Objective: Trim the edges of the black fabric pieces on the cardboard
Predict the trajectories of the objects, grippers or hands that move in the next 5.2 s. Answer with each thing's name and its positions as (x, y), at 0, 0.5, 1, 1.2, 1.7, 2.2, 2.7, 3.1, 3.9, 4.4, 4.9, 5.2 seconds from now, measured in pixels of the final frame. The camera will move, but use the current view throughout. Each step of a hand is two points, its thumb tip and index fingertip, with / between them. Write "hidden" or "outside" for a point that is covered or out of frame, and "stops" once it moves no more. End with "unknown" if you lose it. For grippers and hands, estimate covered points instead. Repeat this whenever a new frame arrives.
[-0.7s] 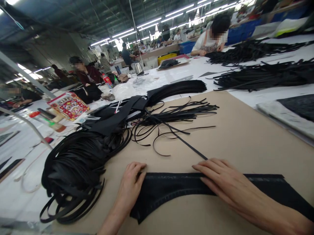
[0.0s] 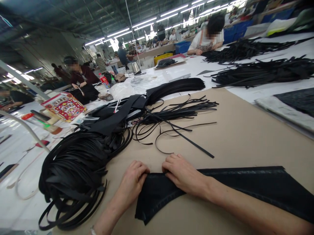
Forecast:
black arched fabric panel: (202, 178) (203, 177) (203, 176) (203, 176) (194, 175) (197, 176) (203, 176) (210, 177) (216, 175) (224, 176) (231, 177) (231, 174)
left hand: (146, 173)/(150, 176) (146, 181)/(151, 179) (138, 181)/(149, 175) (147, 185)/(158, 174) (147, 187)/(162, 175) (151, 186)/(164, 176) (157, 181)/(174, 173) (189, 183)/(206, 170) (188, 178)/(205, 171) (219, 180)/(231, 169) (217, 179)/(239, 169) (219, 178)/(235, 169)
right hand: (167, 173)/(165, 174) (168, 179)/(169, 182) (168, 179)/(168, 180) (168, 180)/(169, 181) (185, 176)/(185, 176) (203, 176)/(200, 174) (218, 174)/(213, 173) (217, 175)/(220, 175) (240, 175)/(241, 175) (245, 175)/(244, 174) (267, 173)/(262, 172) (273, 174)/(264, 171)

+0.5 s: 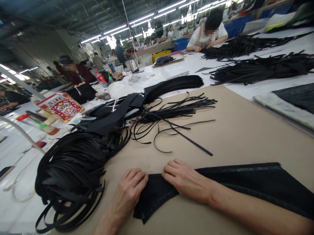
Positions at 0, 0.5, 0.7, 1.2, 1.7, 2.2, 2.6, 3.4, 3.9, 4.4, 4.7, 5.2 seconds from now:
black arched fabric panel: (202, 176) (202, 175) (202, 175) (193, 174) (196, 175) (202, 175) (209, 175) (215, 174) (223, 174) (230, 175) (229, 172) (237, 173)
left hand: (144, 181)/(150, 178) (137, 181)/(147, 175) (146, 185)/(157, 174) (145, 187)/(161, 174) (150, 186)/(162, 175) (155, 180)/(172, 172) (188, 182)/(205, 168) (187, 177)/(203, 169) (218, 178)/(230, 167) (216, 178)/(238, 167) (218, 176)/(234, 166) (232, 177)/(254, 166)
right hand: (167, 178)/(168, 181) (167, 178)/(166, 179) (167, 180)/(168, 180) (183, 175)/(184, 175) (202, 174)/(198, 173) (216, 173)/(212, 172) (216, 173)/(219, 174) (239, 173)/(240, 172) (244, 173)/(243, 172) (266, 170)/(260, 169) (272, 171)/(263, 168) (291, 171)/(279, 169)

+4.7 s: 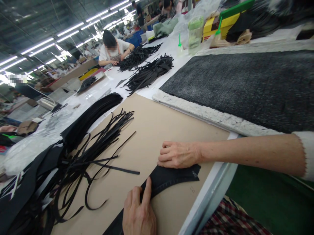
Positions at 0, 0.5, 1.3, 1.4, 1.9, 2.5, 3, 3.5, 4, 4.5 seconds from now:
black arched fabric panel: (141, 193) (143, 191) (144, 189) (145, 189) (144, 192) (148, 188) (147, 191) (140, 198) (133, 205) (129, 208)
left hand: (141, 198)/(148, 178) (148, 191)/(156, 169) (150, 188)/(158, 166) (150, 187)/(158, 166) (157, 174)/(164, 159) (166, 166)/(171, 150) (166, 170)/(169, 152) (158, 185)/(159, 166) (133, 227)/(121, 208) outside
right hand: (164, 166)/(162, 164) (170, 159)/(168, 159) (180, 146)/(171, 149) (179, 150)/(171, 152) (179, 150)/(173, 152) (180, 150)/(174, 150) (185, 149)/(173, 151) (182, 154)/(166, 160) (161, 176)/(145, 184) (162, 175)/(146, 181)

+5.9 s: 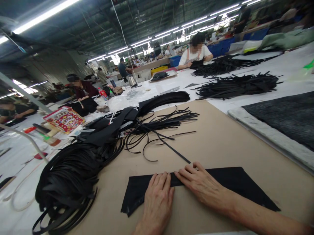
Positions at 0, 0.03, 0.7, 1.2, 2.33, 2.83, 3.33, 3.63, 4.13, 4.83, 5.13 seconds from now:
black arched fabric panel: (181, 179) (180, 179) (182, 179) (179, 179) hidden hidden hidden (218, 118) (203, 103) (179, 115) (179, 114)
loose bunch of thin black strips: (160, 123) (160, 123) (160, 123) (160, 123) (161, 120) (166, 138) (179, 136) stops
left hand: (169, 186)/(170, 174) (165, 186)/(167, 174) (132, 182)/(132, 175) (135, 184)/(132, 172) (158, 117)/(158, 115) (168, 138)/(169, 133) (201, 167)/(204, 164) (173, 140)/(176, 135) (176, 134)/(179, 135) (161, 116)/(159, 117) (164, 118)/(165, 117)
right hand: (190, 182)/(175, 175) (190, 182)/(175, 175) (196, 172)/(190, 168) (201, 174)/(197, 173) unknown

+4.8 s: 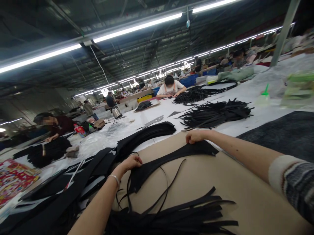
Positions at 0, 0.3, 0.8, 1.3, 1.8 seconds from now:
loose bunch of thin black strips: (167, 221) (167, 221) (167, 221) (166, 228) outside
left hand: (144, 162)/(142, 163) (148, 168)/(149, 164) (153, 166)/(153, 161) (160, 223)/(152, 192) outside
right hand: (191, 144)/(189, 143) (190, 149)/(186, 148) (177, 158)/(168, 156) (170, 162)/(161, 159) (169, 163)/(160, 161)

